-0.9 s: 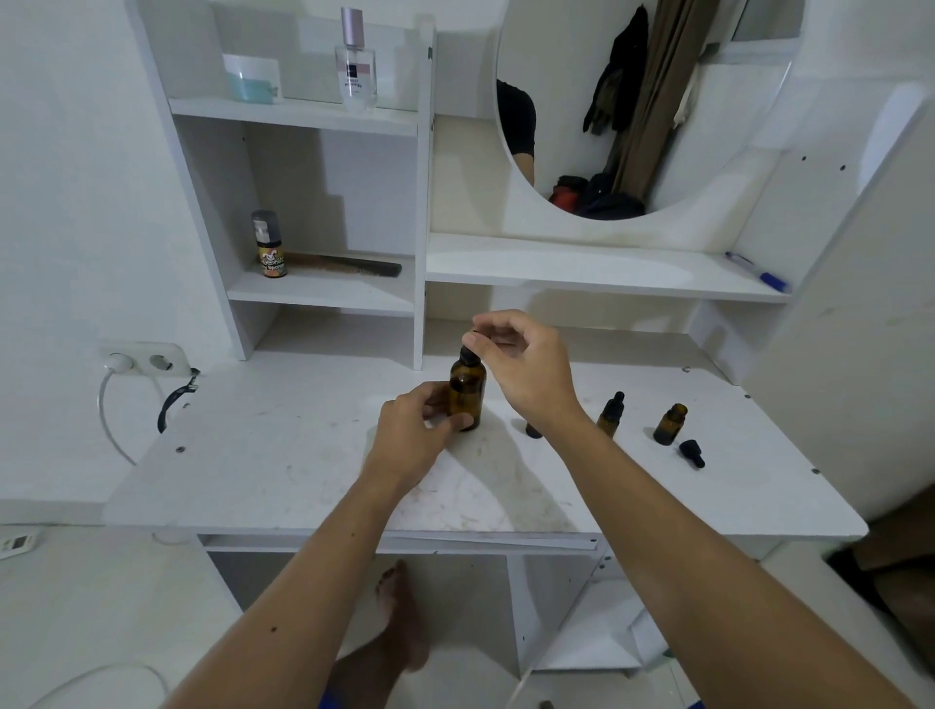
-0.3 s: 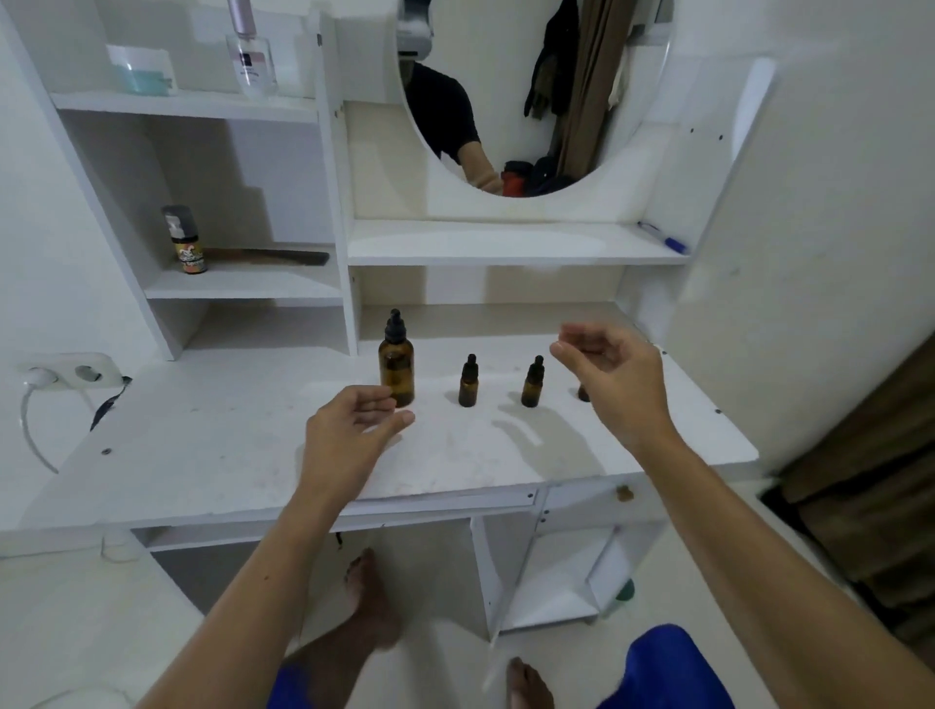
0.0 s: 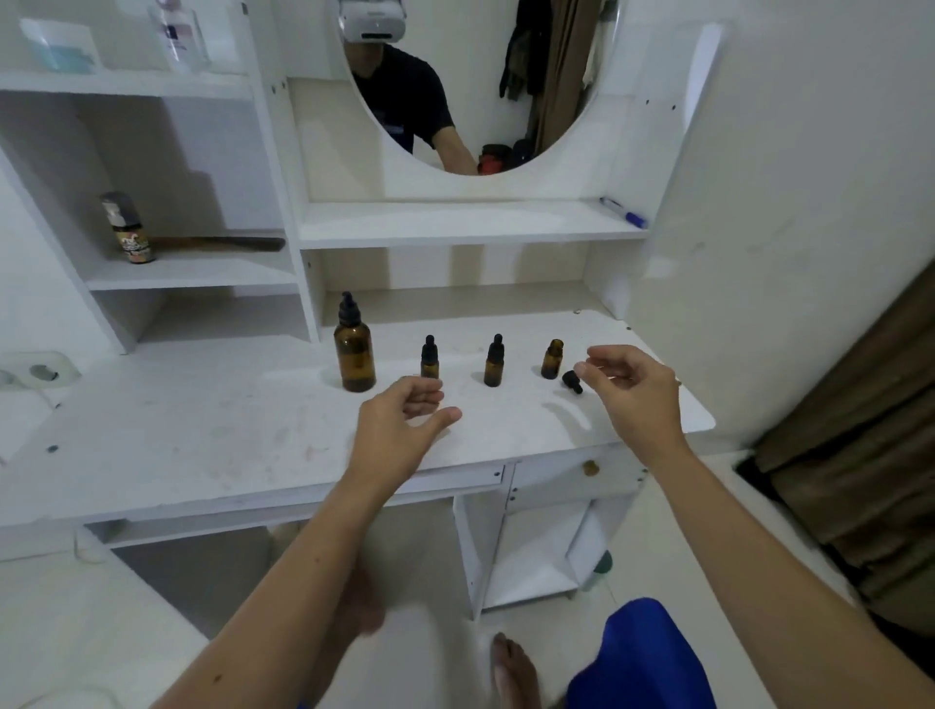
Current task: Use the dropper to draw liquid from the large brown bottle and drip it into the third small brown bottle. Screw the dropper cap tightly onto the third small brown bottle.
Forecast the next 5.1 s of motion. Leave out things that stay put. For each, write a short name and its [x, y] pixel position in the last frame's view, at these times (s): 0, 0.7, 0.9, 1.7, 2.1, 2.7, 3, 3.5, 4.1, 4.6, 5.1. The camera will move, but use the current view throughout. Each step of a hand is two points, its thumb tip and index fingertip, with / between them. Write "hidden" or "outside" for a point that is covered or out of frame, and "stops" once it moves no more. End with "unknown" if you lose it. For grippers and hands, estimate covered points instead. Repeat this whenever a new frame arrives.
small black dropper cap: [573, 382] [579, 379] [592, 369] [577, 330] [555, 349] stops
left hand: [458, 411]/[439, 386] [562, 373]/[549, 349] [558, 366]/[549, 352] [561, 370]/[553, 354] stops
right hand: [579, 369]/[589, 355] [585, 385]/[587, 381] [603, 377]/[600, 371] [593, 331]/[577, 317] [566, 347]/[560, 332] [568, 353]/[560, 337] [565, 354]/[560, 334] [568, 355]/[561, 334] [561, 353]/[559, 339] [565, 354]/[557, 331] [559, 355]/[557, 343]

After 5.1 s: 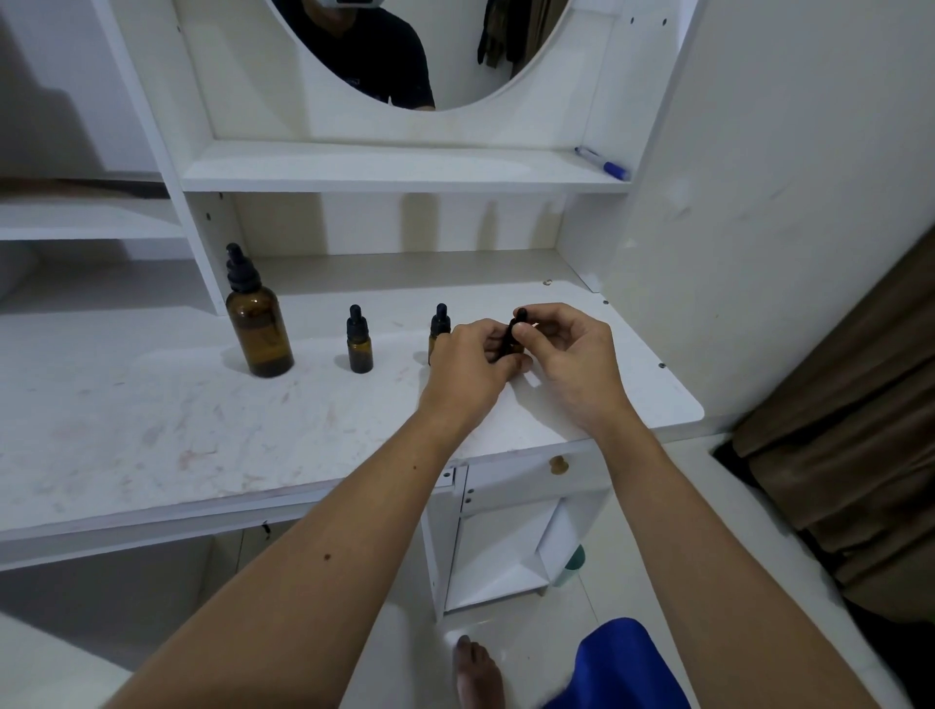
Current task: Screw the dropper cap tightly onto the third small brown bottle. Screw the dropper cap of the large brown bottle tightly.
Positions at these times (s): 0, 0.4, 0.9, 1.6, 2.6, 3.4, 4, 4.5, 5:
left hand: [521, 357]/[514, 339] [518, 355]/[515, 336] [503, 384]/[475, 331] [242, 384]/[210, 337] [264, 358]/[246, 328] stops
right hand: [520, 331]/[518, 317] [520, 332]/[520, 315] [516, 332]/[527, 305] [277, 289]/[297, 245] [224, 263]/[244, 235] [226, 275]/[248, 239] [242, 275]/[253, 233] [261, 283]/[251, 261] [245, 287]/[253, 270]

